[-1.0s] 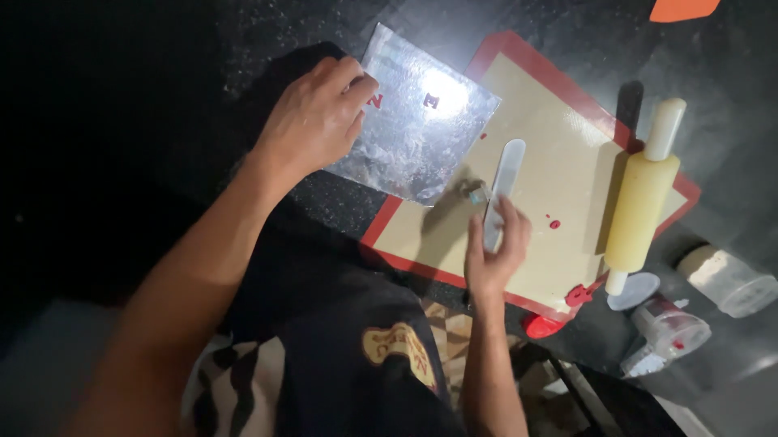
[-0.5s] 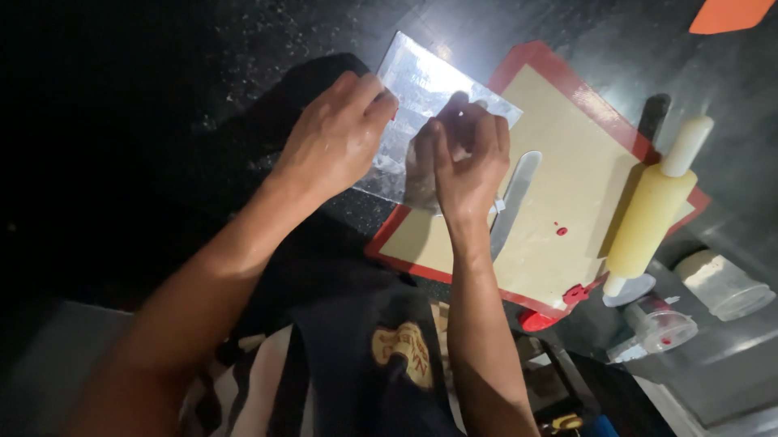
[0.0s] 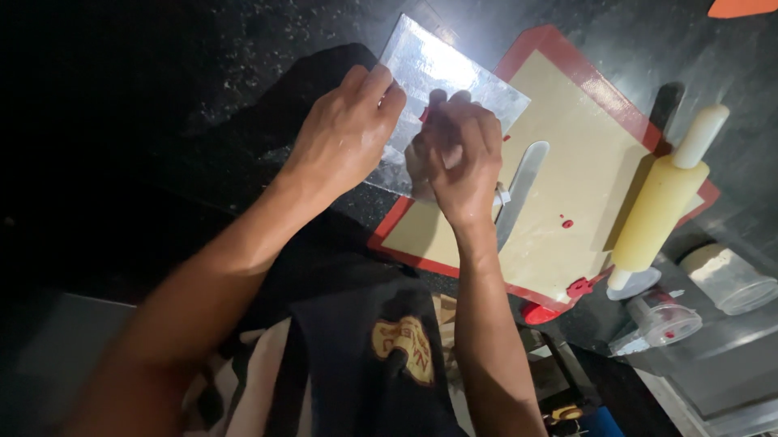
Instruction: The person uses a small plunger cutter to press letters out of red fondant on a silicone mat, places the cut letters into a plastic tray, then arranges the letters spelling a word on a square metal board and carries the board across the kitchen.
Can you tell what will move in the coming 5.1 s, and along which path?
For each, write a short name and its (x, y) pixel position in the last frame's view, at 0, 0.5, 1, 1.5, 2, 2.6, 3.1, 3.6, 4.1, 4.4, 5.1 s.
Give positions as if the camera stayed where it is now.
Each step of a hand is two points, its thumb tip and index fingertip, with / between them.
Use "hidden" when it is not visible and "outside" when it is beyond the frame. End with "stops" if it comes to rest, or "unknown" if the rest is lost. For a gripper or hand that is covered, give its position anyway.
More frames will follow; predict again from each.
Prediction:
square silver metal board: (438, 109) (438, 109) (438, 109) (438, 109) (422, 114) (430, 224) (517, 371) (496, 426) outside outside (672, 421)
red fondant letter E: (427, 114) (424, 114) (422, 115) (420, 115) (416, 118) (440, 237) (538, 389) outside outside outside (687, 433)
left hand: (375, 117)/(386, 103) (381, 114)/(393, 103) (384, 113)/(396, 100) (382, 127)/(388, 100) (345, 182)/(328, 137) (361, 278)/(368, 249) (502, 389)/(509, 374) (516, 388)/(518, 380) (581, 416)/(579, 412) (589, 419)/(589, 414) (715, 426)/(717, 420)
right hand: (426, 144)/(441, 110) (424, 131)/(432, 105) (421, 131)/(427, 102) (430, 143)/(438, 111) (443, 201)/(493, 168) (467, 275)/(488, 244) (509, 412)/(525, 394) outside outside outside outside/(665, 436)

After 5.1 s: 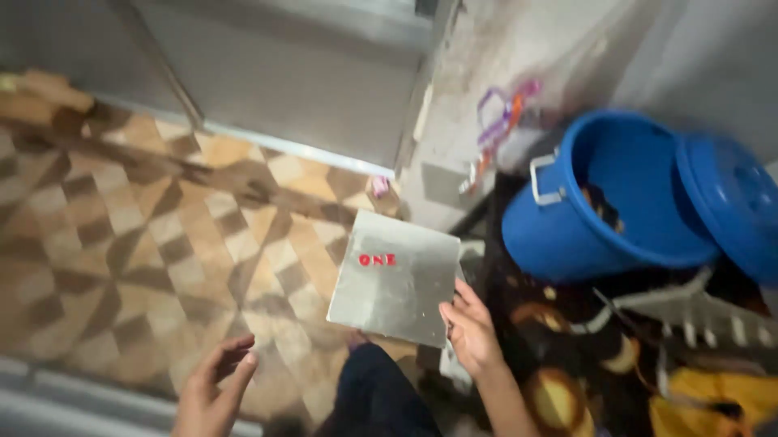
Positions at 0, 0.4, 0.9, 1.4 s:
square silver metal board: (395, 278) (394, 150) (385, 116) (364, 75)
red fondant letter E: (390, 259) (394, 136) (399, 110) (380, 67)
aluminium door with glass pane: (286, 73) (286, 73) (274, 25) outside
left hand: (253, 353)/(250, 333) outside unknown
right hand: (446, 302)/(446, 270) (427, 168)/(436, 157) (385, 141)/(406, 142) (355, 97)/(380, 96)

